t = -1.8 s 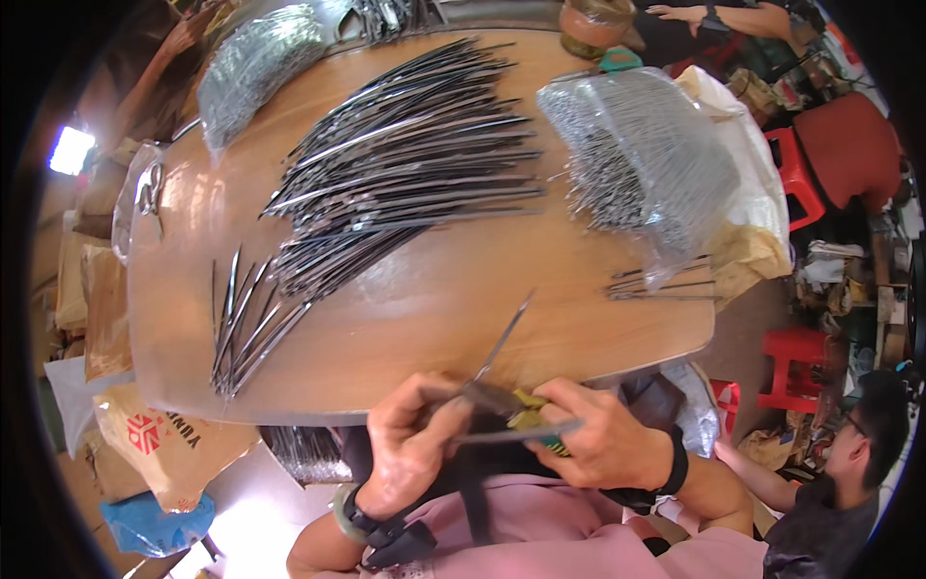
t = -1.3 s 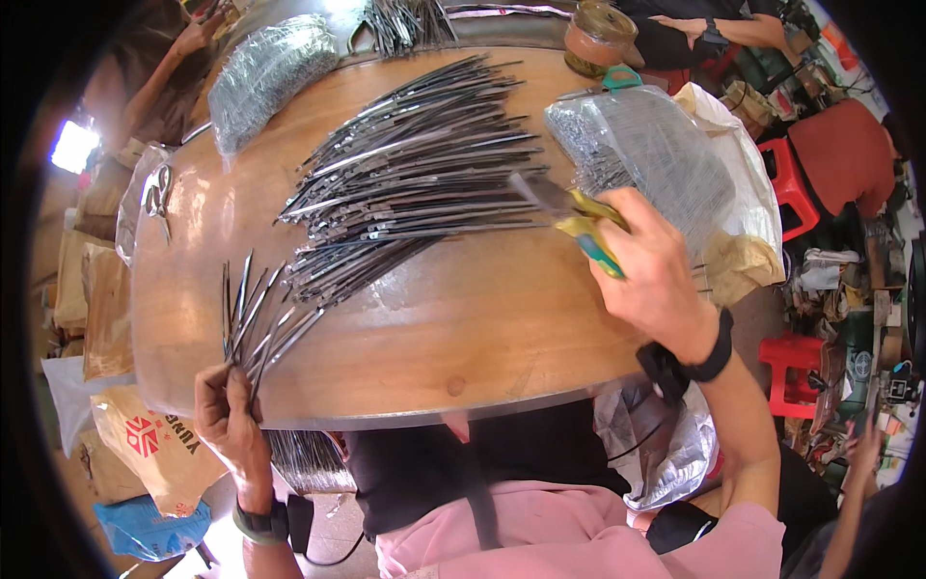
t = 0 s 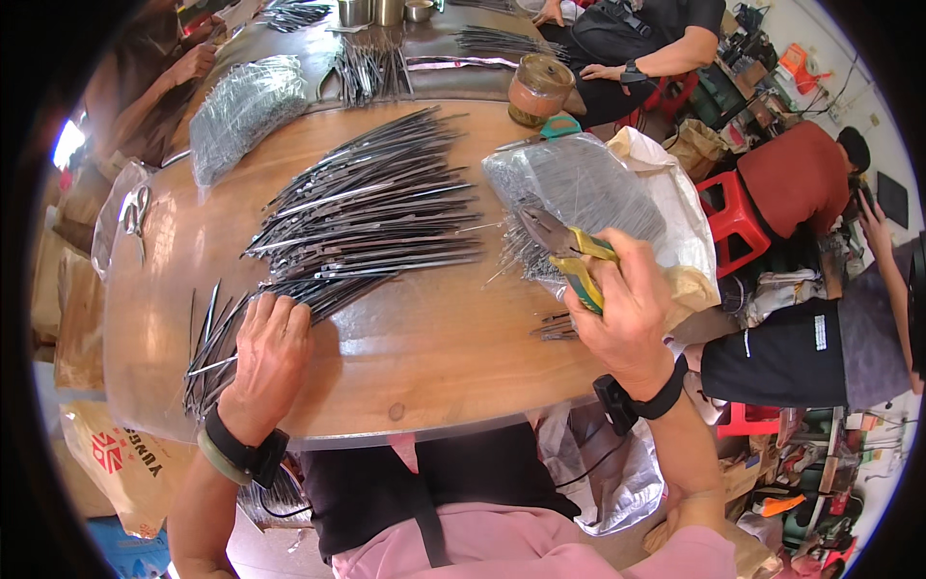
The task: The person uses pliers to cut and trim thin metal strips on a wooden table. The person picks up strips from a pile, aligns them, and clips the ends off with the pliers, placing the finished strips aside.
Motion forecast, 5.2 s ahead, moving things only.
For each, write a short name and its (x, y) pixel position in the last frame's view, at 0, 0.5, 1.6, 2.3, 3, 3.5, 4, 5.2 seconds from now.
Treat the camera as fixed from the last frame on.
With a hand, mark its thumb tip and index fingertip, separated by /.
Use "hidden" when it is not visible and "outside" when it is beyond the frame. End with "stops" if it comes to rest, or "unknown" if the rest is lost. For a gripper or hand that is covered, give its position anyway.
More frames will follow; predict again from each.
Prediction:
yellow and green pliers: (567, 255) (567, 329) (669, 329) (601, 359) (495, 379) (454, 406) (436, 442) (433, 450)
hinged metal strip: hidden hidden (379, 361) (376, 422) (422, 423) (423, 449) (419, 428) (380, 449)
thin silver wire: hidden hidden hidden (488, 436) (473, 424) (455, 452) hidden hidden
left hand: (297, 333)/(302, 316) (308, 353)/(308, 347) (335, 424)/(340, 422) (426, 468)/(429, 450) (443, 467)/(443, 464) (433, 489)/(439, 485) (460, 462)/(458, 475) (380, 452)/(379, 449)
right hand: (578, 290)/(590, 265) (583, 351)/(593, 333) (628, 360)/(622, 355) (568, 414)/(570, 390) (523, 406)/(516, 383) (494, 418)/(487, 409) (493, 450)/(481, 441) (466, 479)/(458, 451)

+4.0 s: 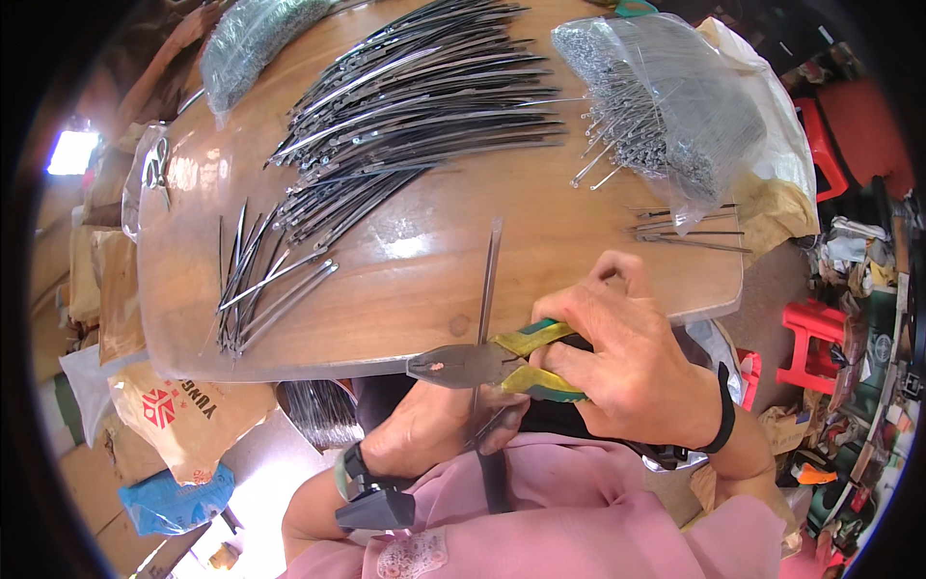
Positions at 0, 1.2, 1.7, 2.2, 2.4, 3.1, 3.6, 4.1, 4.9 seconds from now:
yellow and green pliers: (502, 365) (498, 371) (490, 368) (518, 359) (516, 366) (541, 238) (543, 242) (571, 237) (542, 251)
hinged metal strip: (482, 347) (434, 373) (406, 362) (409, 366) (447, 356) (472, 376) (467, 384) (483, 398) (498, 370)
left hand: (530, 390)/(527, 405) (434, 377)/(433, 374) (412, 371)/(414, 367) (429, 371)/(434, 361) (443, 368)/(441, 362) (485, 378)/(497, 376) (458, 340)/(523, 372) (478, 413)/(502, 382) (498, 400)/(501, 377)
right hand: (571, 376)/(558, 364) (534, 408)/(528, 373) (507, 428)/(491, 379) (524, 431)/(518, 379) (523, 434)/(521, 379) (522, 304)/(520, 298) (516, 298)/(512, 290) (545, 286)/(541, 284) (521, 312)/(519, 309)

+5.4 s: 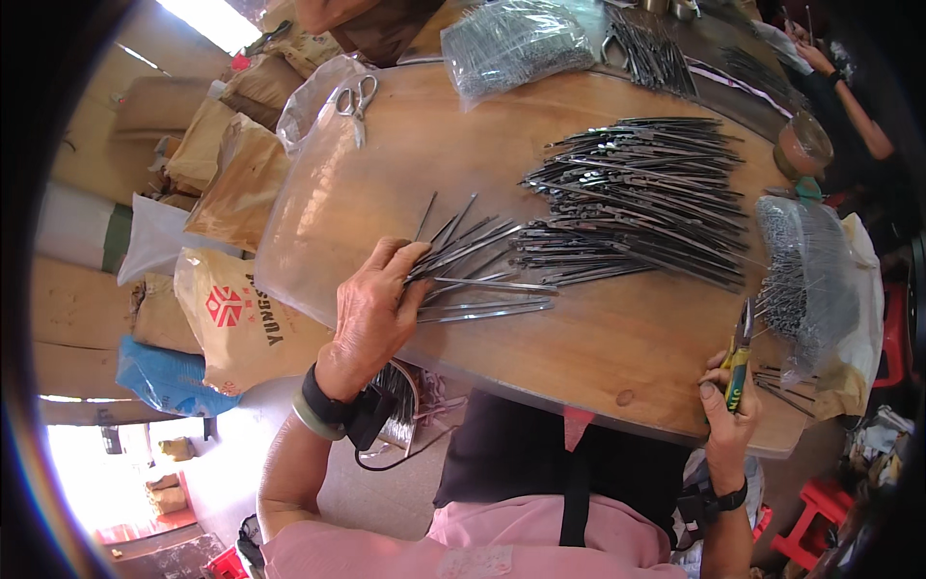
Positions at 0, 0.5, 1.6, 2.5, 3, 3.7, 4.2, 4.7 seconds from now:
yellow and green pliers: (739, 355) (737, 360) (741, 324) (815, 420) (773, 426) (830, 423) (757, 439) (672, 427)
hinged metal strip: hidden hidden (561, 273) (578, 326) (622, 384) (627, 395) (634, 440) (618, 448)
small bundle of metal strips: (451, 258) (451, 267) (393, 243) stops
thin silver wire: hidden hidden hidden hidden (667, 493) (720, 446) (683, 460) (652, 462)
left hand: (422, 280)/(424, 248) (464, 310)/(447, 236) (536, 298)/(550, 279) (514, 346)/(522, 351) (613, 465)/(639, 402) (638, 459)/(643, 449) (627, 476)/(631, 470) (616, 486)/(620, 481)
right hand: (704, 385)/(707, 384) (702, 388)/(706, 386) (760, 356)/(765, 344) (794, 444)/(799, 433) (745, 467)/(748, 460) (788, 453)/(791, 442) (729, 461)/(746, 447) (700, 451)/(704, 440)

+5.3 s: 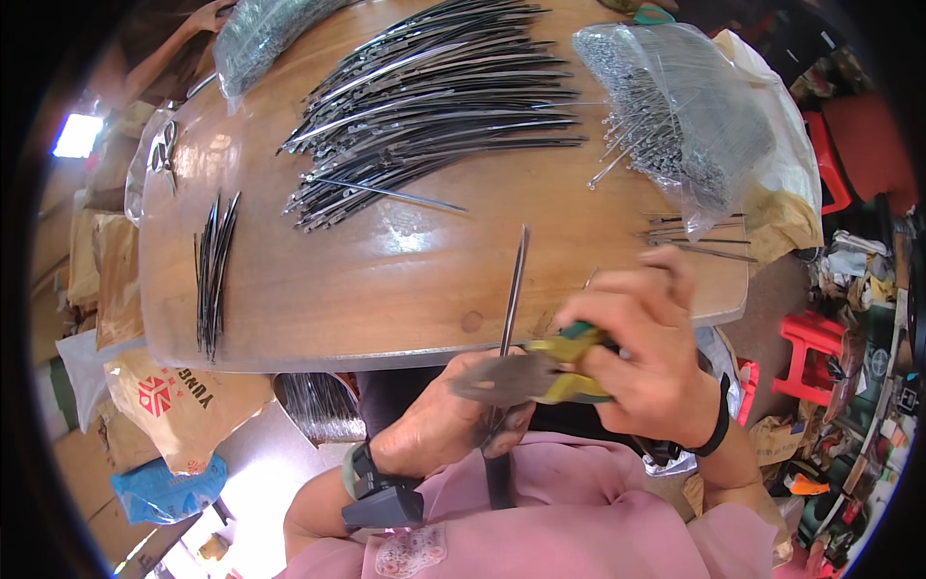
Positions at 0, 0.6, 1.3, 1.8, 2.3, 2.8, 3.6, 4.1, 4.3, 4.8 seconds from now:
yellow and green pliers: (538, 372) (585, 363) (589, 246) (565, 205) (559, 206) (685, 222) (836, 279) (735, 288) (772, 279) (555, 318)
hinged metal strip: (505, 355) (528, 365) (305, 368) (293, 302) stops
hinged metal strip: hidden hidden hidden hidden hidden (332, 187) (476, 302) (500, 338) (494, 337) (497, 356)
thin silver wire: hidden hidden hidden hidden hidden hidden hidden (589, 350) (597, 349) (547, 362)
left hand: (534, 378)/(537, 393) (508, 367)/(516, 368) (305, 371)/(308, 366) (302, 221)/(297, 171) (322, 203)/(326, 182) (298, 229)/(295, 220) (502, 359)/(514, 344) (517, 377)/(514, 375) (507, 379)/(507, 368) (520, 401)/(525, 392)
right hand: (593, 370)/(599, 357) (579, 416)/(580, 373) (599, 292)/(607, 258) (614, 225)/(620, 212) (607, 227)/(610, 210) (683, 260)/(704, 236) (787, 306)/(784, 291) (685, 332)/(685, 323) (695, 336)/(705, 316) (605, 339)/(598, 320)

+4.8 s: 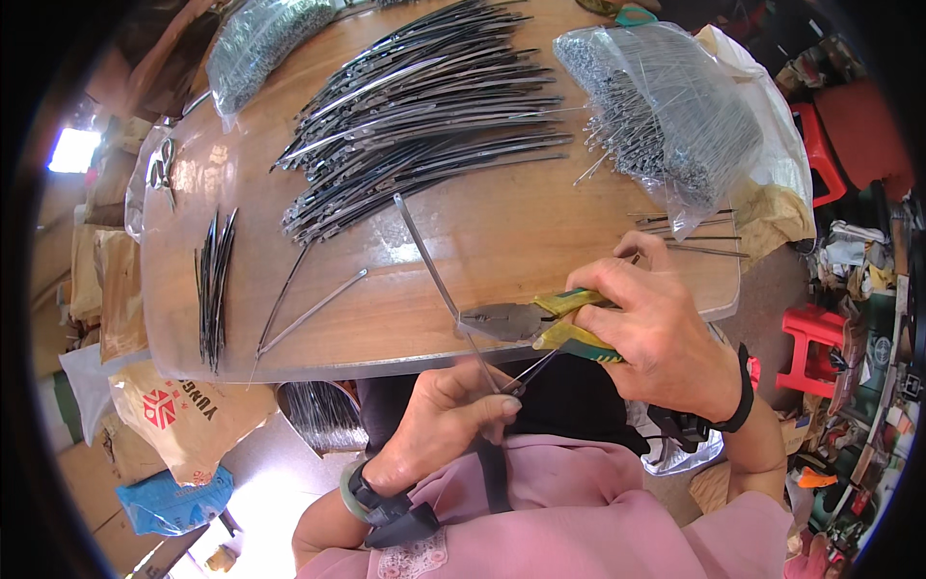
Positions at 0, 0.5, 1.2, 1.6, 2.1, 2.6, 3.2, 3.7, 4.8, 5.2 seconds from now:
yellow and green pliers: (544, 323) (514, 372) (570, 371) (519, 377) (564, 326) (588, 296) (566, 178) (525, 156) (507, 196) (814, 171)
hinged metal strip: (294, 314) (294, 314) (294, 314) (294, 314) (294, 314) (286, 303) (255, 300) stops
hinged metal strip: (489, 362) (497, 355) (515, 375) (467, 376) (296, 386) (283, 312) hidden hidden hidden hidden
hinged metal strip: hidden hidden hidden hidden hidden hidden hidden (350, 226) (401, 224) (404, 225)
left hand: (514, 405)/(519, 396) (527, 394)/(535, 393) (497, 372)/(502, 367) (451, 383)/(456, 372) (290, 375)/(291, 366) (264, 350)/(256, 326) (350, 230)/(342, 179) (309, 294)/(312, 274) (352, 287)/(353, 271) (357, 298)/(356, 284)
right hand: (594, 341)/(586, 323) (577, 377)/(567, 365) (582, 418)/(574, 375) (543, 417)/(541, 382) (552, 393)/(555, 354) (566, 349)/(576, 330) (617, 194)/(607, 180) (562, 181)/(575, 182) (568, 221)/(575, 211) (702, 194)/(718, 171)

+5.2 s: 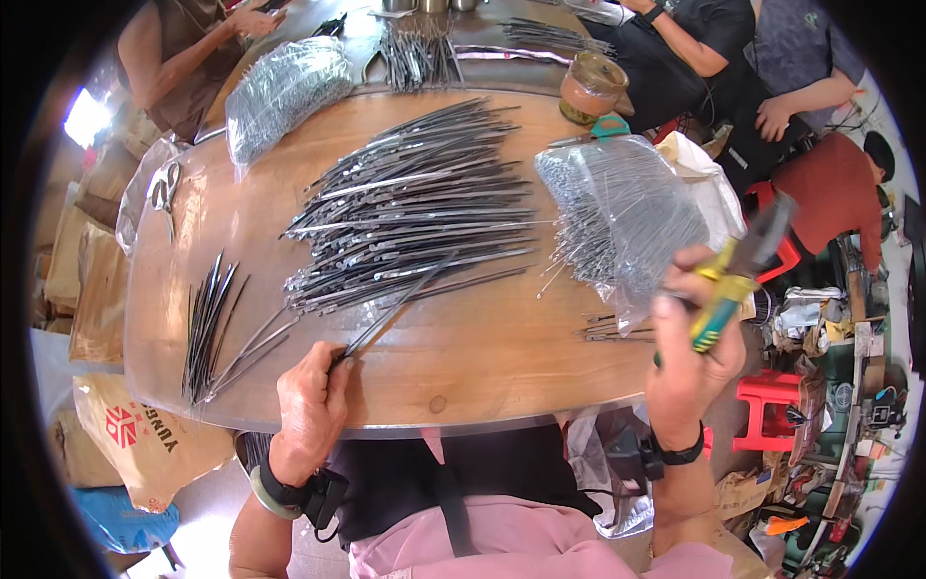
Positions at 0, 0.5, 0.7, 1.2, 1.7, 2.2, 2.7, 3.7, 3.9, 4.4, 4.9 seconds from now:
yellow and green pliers: (731, 278) (778, 326) (755, 331) (788, 341) (688, 360) (606, 373) (565, 377) (487, 429) (473, 447) (532, 435) (503, 464)
hinged metal strip: (388, 311) (355, 349) (420, 381) (426, 395) (452, 408) (475, 430) (472, 434) (471, 448) (470, 445) (469, 428) (447, 442)
thin silver wire: hidden (670, 294) (666, 280) (691, 283) (551, 430) (524, 439) (507, 444) (446, 486) hidden hidden hidden
left hand: (341, 370)/(341, 358) (368, 423)/(379, 416) (432, 439)/(444, 424) (448, 437)/(450, 427) (465, 453)/(469, 437) (479, 468)/(484, 457) (475, 473)/(483, 466) (441, 471)/(470, 443) (473, 469)/(490, 459) (450, 431)/(461, 432) (434, 448)/(442, 444)
right hand: (636, 304)/(650, 286) (727, 331)/(725, 321) (710, 325)/(711, 312) (743, 330)/(744, 317) (651, 417)/(652, 396) (572, 425)/(576, 414) (526, 435)/(529, 425) (535, 439)/(526, 428) (523, 453)/(512, 442) (531, 463)/(530, 435) (495, 495)/(484, 454)

